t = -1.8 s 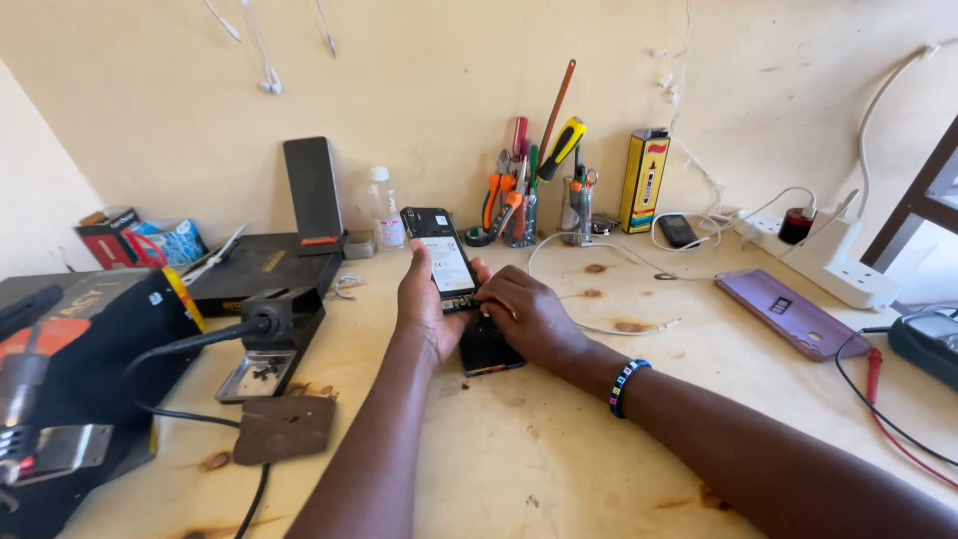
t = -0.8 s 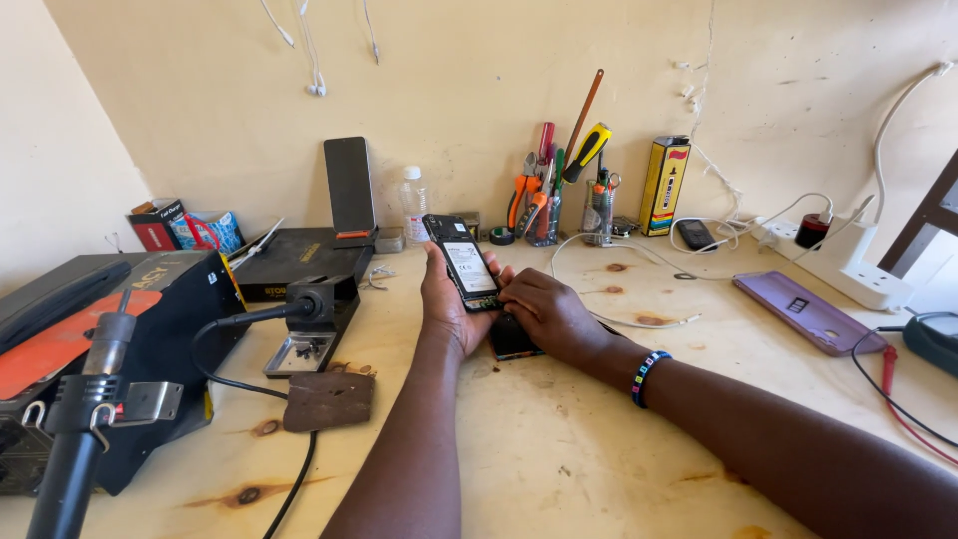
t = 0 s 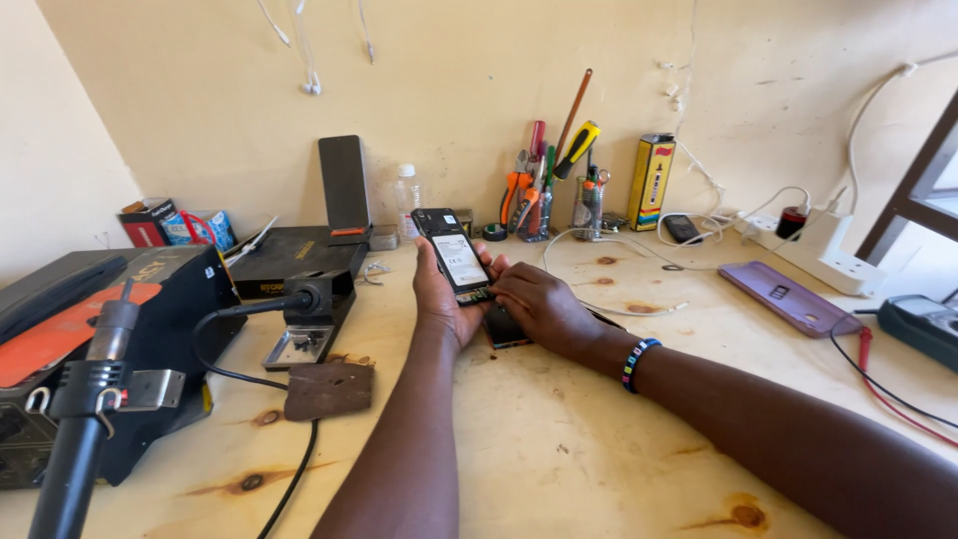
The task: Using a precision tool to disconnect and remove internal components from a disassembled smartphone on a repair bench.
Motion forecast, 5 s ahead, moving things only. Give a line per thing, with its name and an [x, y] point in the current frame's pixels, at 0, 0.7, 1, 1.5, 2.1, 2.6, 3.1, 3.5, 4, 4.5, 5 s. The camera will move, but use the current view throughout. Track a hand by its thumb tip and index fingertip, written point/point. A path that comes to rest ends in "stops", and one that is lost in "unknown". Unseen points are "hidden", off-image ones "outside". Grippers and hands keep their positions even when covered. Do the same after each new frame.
opened black smartphone with white battery label: [455, 256] [452, 251] [453, 251] [460, 250] [480, 241] [486, 242] [493, 233] [489, 234] [488, 234] [488, 237] [477, 236]
left hand: [422, 235]/[477, 239] [414, 230]/[470, 234] [417, 230]/[469, 234] [427, 229]/[471, 235] [449, 223]/[487, 227] [479, 241]/[474, 228] [502, 288]/[484, 225] [501, 288]/[482, 224] [499, 290]/[480, 227] [496, 291]/[481, 228] [489, 288]/[471, 230]
right hand: [496, 293]/[490, 291] [501, 289]/[492, 281] [503, 292]/[491, 283] [519, 279]/[511, 284] [515, 281]/[509, 281] [518, 276]/[511, 276] [514, 272]/[512, 273] [514, 272]/[509, 275] [513, 272]/[512, 274] [509, 274]/[522, 265] [560, 280]/[560, 276]

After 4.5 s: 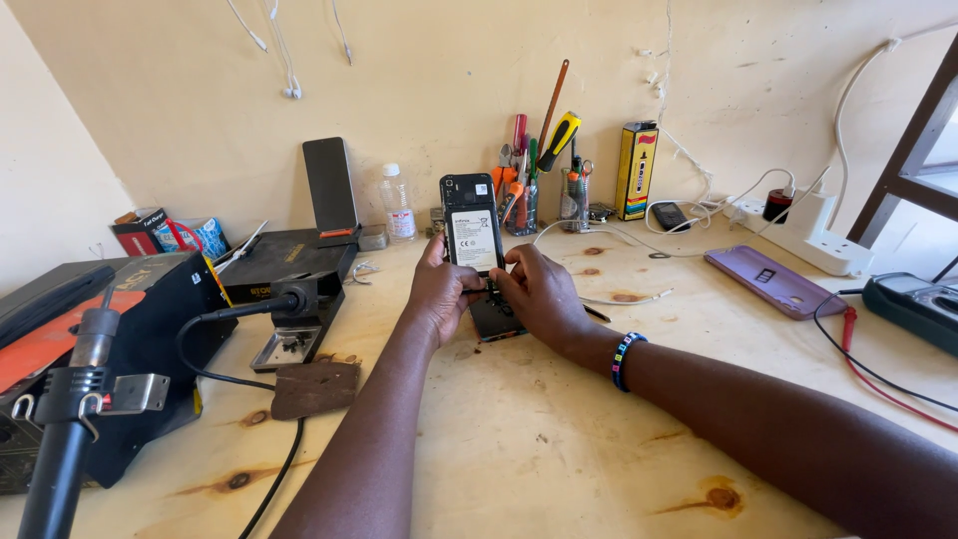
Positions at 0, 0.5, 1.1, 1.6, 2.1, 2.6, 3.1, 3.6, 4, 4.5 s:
metal tweezers: [590, 310] [590, 310] [545, 282] [535, 243] [531, 261] [518, 251] stops
right hand: [494, 270]/[508, 260] [547, 273]/[548, 270] [544, 266]/[519, 248] [516, 239]/[506, 239] [489, 272]/[492, 265] [503, 273]/[501, 263] [502, 275]/[497, 269] stops

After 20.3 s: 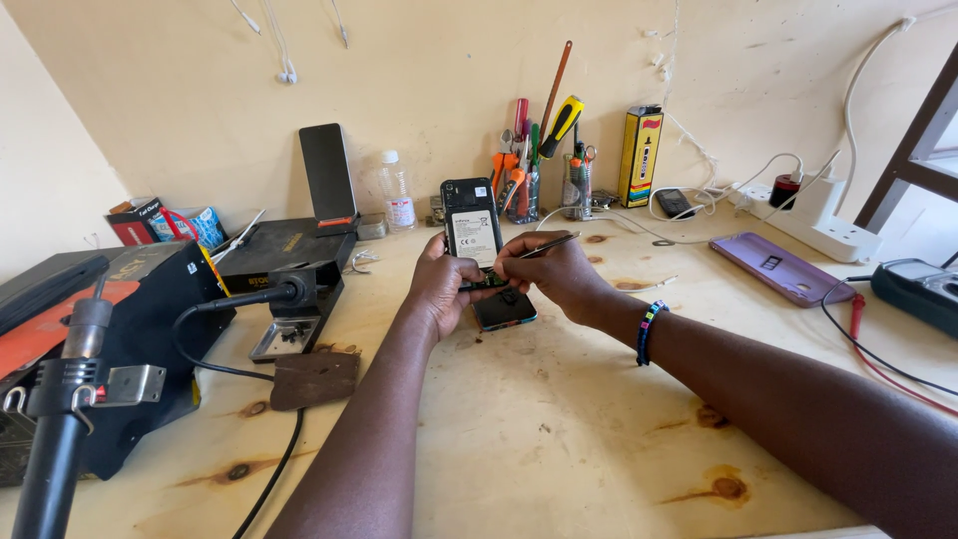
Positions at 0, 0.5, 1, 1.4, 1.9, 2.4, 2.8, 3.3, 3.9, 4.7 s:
opened black smartphone with white battery label: [472, 234] [471, 233] [471, 231] [471, 231] [468, 229] [468, 223] [459, 222] [410, 244] [410, 261] [415, 258]
metal tweezers: [537, 250] [536, 251] [539, 246] [537, 249] [547, 241] [543, 249] [543, 243] [546, 270] [552, 275] [560, 282]
small black plastic phone speaker cover: [509, 295] [509, 295] [509, 295] [509, 295] [509, 295] [509, 295] [509, 295] [509, 295] [482, 280] [500, 270]
left hand: [480, 278]/[469, 229] [481, 277]/[469, 230] [480, 276]/[467, 228] [484, 276]/[470, 228] [484, 272]/[465, 226] [495, 266]/[470, 225] [491, 262]/[460, 225] [437, 237]/[416, 230] [437, 254]/[415, 250] [441, 252]/[427, 245]
right hand: [500, 267]/[498, 262] [496, 268]/[495, 261] [499, 264]/[497, 260] [498, 266]/[498, 263] [515, 240]/[507, 237] [506, 257]/[506, 249] [516, 247]/[509, 237] [543, 281]/[570, 294] [485, 280]/[500, 274] [497, 267]/[487, 256]

